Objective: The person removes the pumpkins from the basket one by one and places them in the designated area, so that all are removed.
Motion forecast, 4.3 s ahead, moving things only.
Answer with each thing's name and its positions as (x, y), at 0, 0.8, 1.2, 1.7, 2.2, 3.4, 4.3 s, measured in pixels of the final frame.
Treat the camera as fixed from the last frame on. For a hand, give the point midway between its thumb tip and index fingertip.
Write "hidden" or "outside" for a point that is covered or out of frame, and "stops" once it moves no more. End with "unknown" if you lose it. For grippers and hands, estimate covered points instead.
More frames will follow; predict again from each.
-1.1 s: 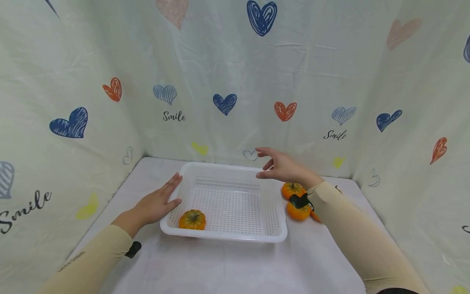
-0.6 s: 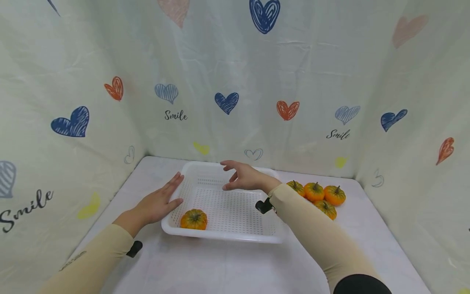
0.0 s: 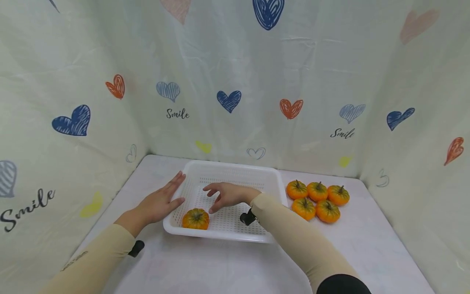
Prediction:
small orange pumpkin: (195, 220) (195, 220) (195, 220) (195, 220) (196, 217) (242, 172) (315, 181)
right hand: (202, 203) (197, 218) (195, 221) (193, 222) (194, 218) (241, 172) (316, 181)

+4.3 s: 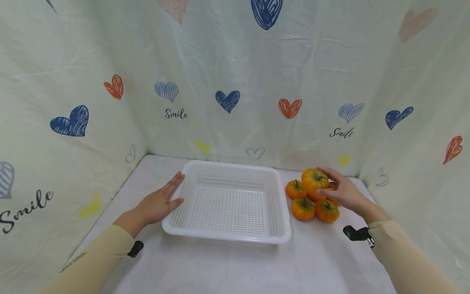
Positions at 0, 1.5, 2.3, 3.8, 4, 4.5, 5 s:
small orange pumpkin: (314, 180) (351, 208) (350, 214) (349, 214) (349, 214) (348, 214) hidden
right hand: (316, 180) (354, 210) (353, 215) stops

